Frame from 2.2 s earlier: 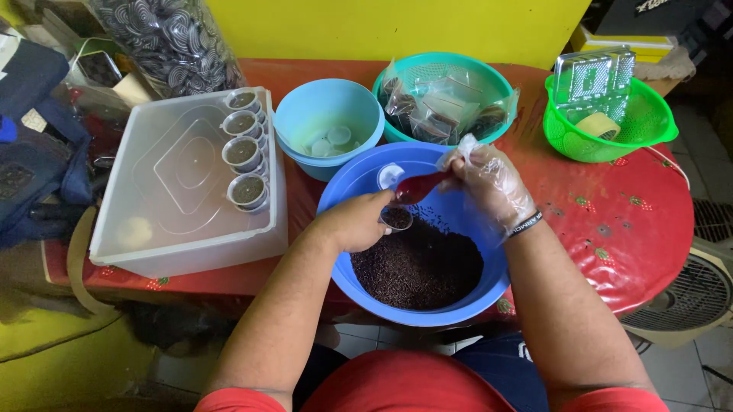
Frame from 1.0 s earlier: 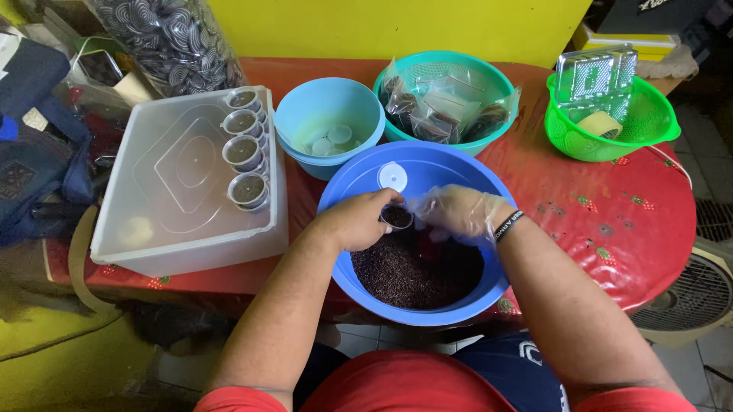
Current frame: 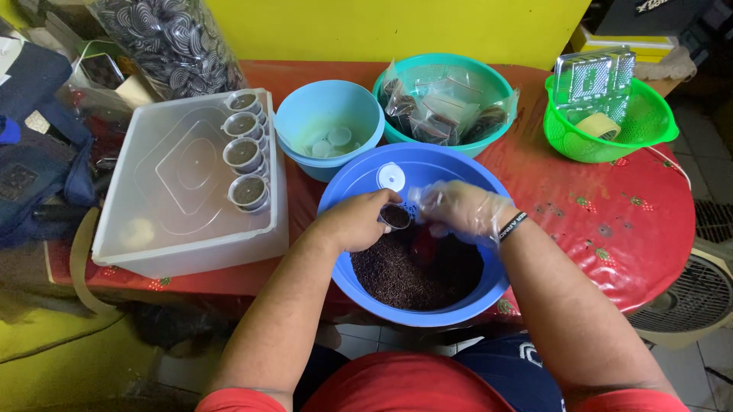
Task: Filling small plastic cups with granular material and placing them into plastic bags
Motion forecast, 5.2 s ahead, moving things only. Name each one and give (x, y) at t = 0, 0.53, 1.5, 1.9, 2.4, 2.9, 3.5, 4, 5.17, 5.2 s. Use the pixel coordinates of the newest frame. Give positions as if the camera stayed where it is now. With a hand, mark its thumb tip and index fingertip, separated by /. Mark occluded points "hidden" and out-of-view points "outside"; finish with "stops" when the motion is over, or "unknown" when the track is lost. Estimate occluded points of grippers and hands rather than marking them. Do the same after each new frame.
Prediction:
small clear plastic cup with hinged lid: (395, 216) (397, 219) (396, 221) (396, 220) (397, 221) (396, 220) (404, 191) (422, 225) (428, 228) (428, 228)
red plastic spoon: (424, 241) (430, 194) (427, 201) (418, 244) (427, 237) (422, 206) (428, 245) stops
left hand: (382, 230)/(394, 201) (387, 234)/(397, 204) (386, 237)/(397, 205) (387, 234)/(397, 203) (387, 236)/(398, 205) (389, 236)/(398, 203) (401, 210)/(401, 170) (423, 247)/(420, 199) (420, 257)/(424, 190) (421, 256)/(425, 189)
right hand: (418, 208)/(420, 219) (446, 167)/(444, 175) (439, 171)/(436, 179) (422, 208)/(422, 212) (418, 212)/(421, 217) (440, 179)/(437, 182) (439, 160)/(433, 148) (445, 224)/(439, 186) (425, 241)/(427, 210) (423, 242)/(426, 210)

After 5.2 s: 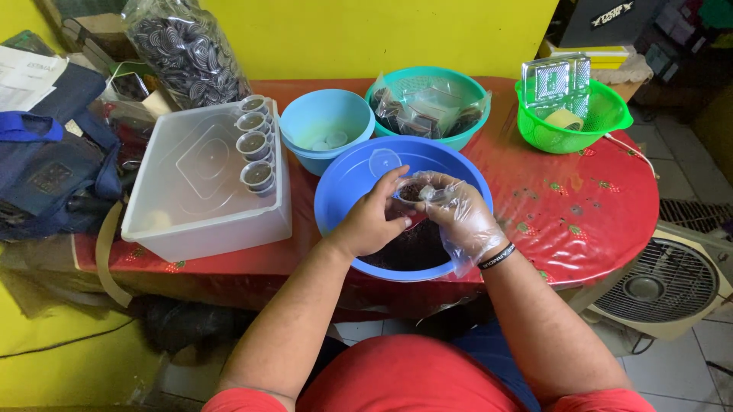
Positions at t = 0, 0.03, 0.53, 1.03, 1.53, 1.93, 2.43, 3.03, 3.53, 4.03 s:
small clear plastic cup with hinged lid: (411, 195) (411, 195) (401, 194) (380, 196) (372, 192) (373, 189) (376, 195) stops
red plastic spoon: (413, 215) (413, 215) (413, 215) (413, 215) (406, 215) (402, 206) (415, 182) (410, 210) (417, 175) (413, 208)
left hand: (406, 221)/(406, 163) (406, 221)/(407, 162) (413, 208)/(398, 164) (392, 206)/(377, 172) (385, 206)/(370, 173) (383, 202)/(370, 171) (383, 209)/(373, 177) stops
right hand: (408, 203)/(409, 181) (406, 204)/(408, 181) (442, 193)/(433, 173) (417, 190)/(411, 179) (405, 224)/(419, 225) (400, 216)/(413, 222) (422, 215)/(420, 214) (406, 228)/(409, 223) (426, 210)/(421, 198) (412, 198)/(417, 161)

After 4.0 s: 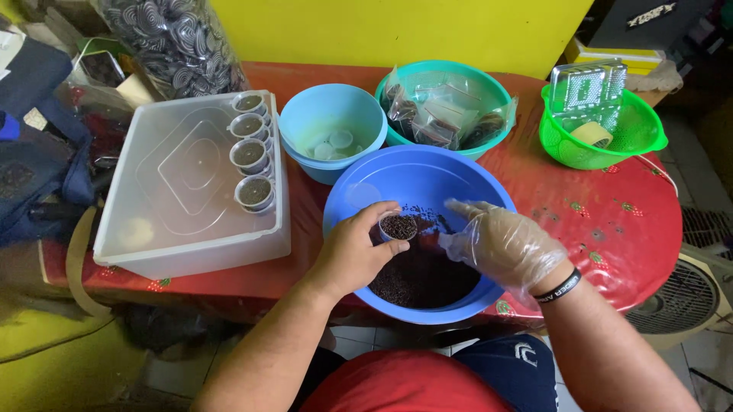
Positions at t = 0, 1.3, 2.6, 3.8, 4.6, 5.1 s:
small clear plastic cup with hinged lid: (399, 228) (420, 248) (412, 236) (406, 218) (357, 213) (378, 221)
large blue basin of dark granules: (420, 235) (420, 235) (420, 235) (420, 235) (437, 239) (435, 234)
left hand: (406, 247)/(397, 205) (424, 264)/(420, 217) (410, 250)/(397, 215) (401, 235)/(401, 198) (362, 234)/(339, 204) (378, 245)/(358, 210)
right hand: (439, 238)/(442, 190) (449, 293)/(430, 237) (431, 269)/(441, 203) (457, 281)/(447, 257) (521, 249)/(510, 225) (543, 254)/(569, 217)

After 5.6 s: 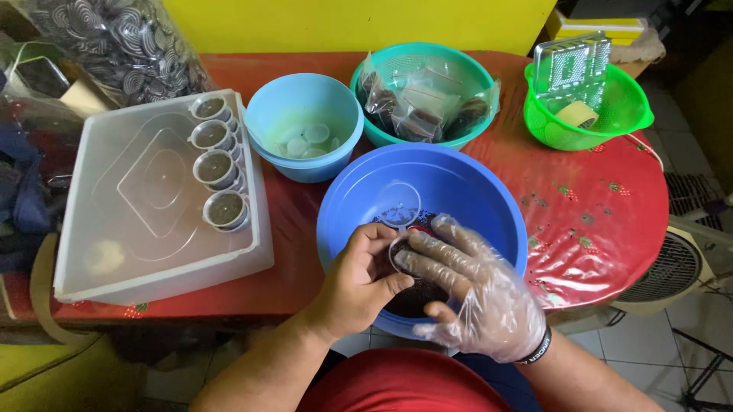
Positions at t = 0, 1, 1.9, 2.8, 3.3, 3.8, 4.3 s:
left hand: (409, 279)/(396, 238) (411, 275)/(403, 233) (409, 276)/(399, 223) (411, 275)/(402, 223) (413, 277)/(402, 224) (411, 277)/(400, 221) (411, 276)/(396, 229)
right hand: (425, 320)/(408, 255) (427, 311)/(407, 255) (439, 316)/(425, 246) (432, 310)/(412, 244) (430, 321)/(408, 258) (419, 317)/(405, 254) (451, 301)/(443, 248)

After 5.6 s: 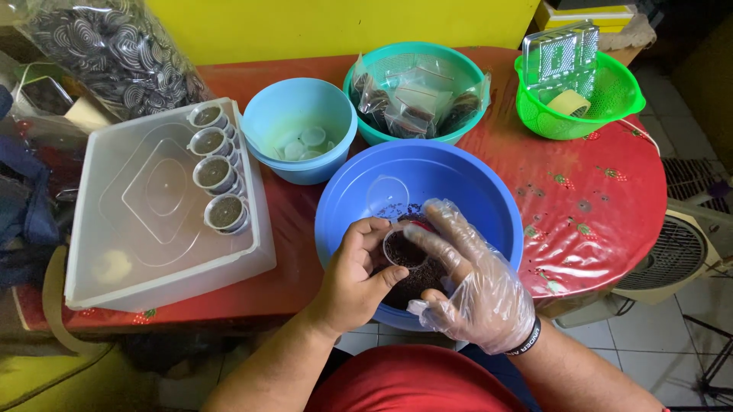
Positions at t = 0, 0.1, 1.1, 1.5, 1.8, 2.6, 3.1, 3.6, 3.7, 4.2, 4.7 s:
small clear plastic cup with hinged lid: (404, 248) (404, 250) (399, 257) (411, 258) (420, 268) (399, 270) (217, 207) stops
left hand: (405, 268)/(388, 226) (405, 268)/(388, 226) (385, 272)/(375, 205) (416, 282)/(405, 227) (413, 279)/(406, 256) (418, 296)/(406, 258) (235, 218)/(215, 210) (243, 224)/(215, 208) (247, 220)/(195, 200) (220, 118)/(183, 79) (227, 120)/(197, 98)
right hand: (425, 300)/(411, 233) (425, 297)/(412, 231) (405, 309)/(391, 253) (406, 278)/(406, 243) (416, 282)/(422, 247) (414, 285)/(400, 270) (446, 265)/(433, 230) (445, 269)/(430, 233) (444, 268)/(432, 233) (438, 275)/(422, 241) (437, 274)/(421, 241)

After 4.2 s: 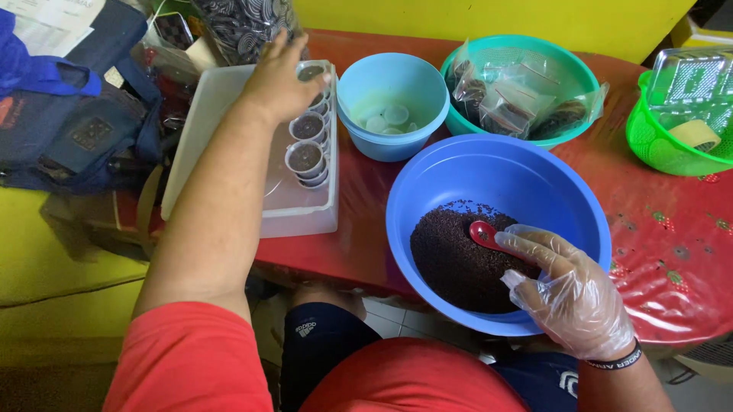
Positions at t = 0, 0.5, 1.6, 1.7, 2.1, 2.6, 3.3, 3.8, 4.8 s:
large blue basin of dark granules: (497, 235) (497, 235) (497, 232) (495, 237) (485, 242) (487, 244) (488, 235) (483, 240) (491, 253)
left hand: (330, 74)/(304, 31) (335, 77)/(311, 52) (392, 245)/(382, 214) (398, 263)/(390, 232) (371, 260)/(373, 240) (379, 251)/(399, 236) (388, 245)/(390, 231) (390, 253)/(393, 239) (370, 255)/(377, 242)
right hand: (509, 277)/(501, 238) (509, 275)/(500, 237) (601, 246)/(597, 217) (608, 235)/(615, 207) (503, 262)/(504, 238) (548, 191)/(537, 192) (534, 93)/(534, 79) (373, 83)/(406, 103) (618, 180)/(590, 196)

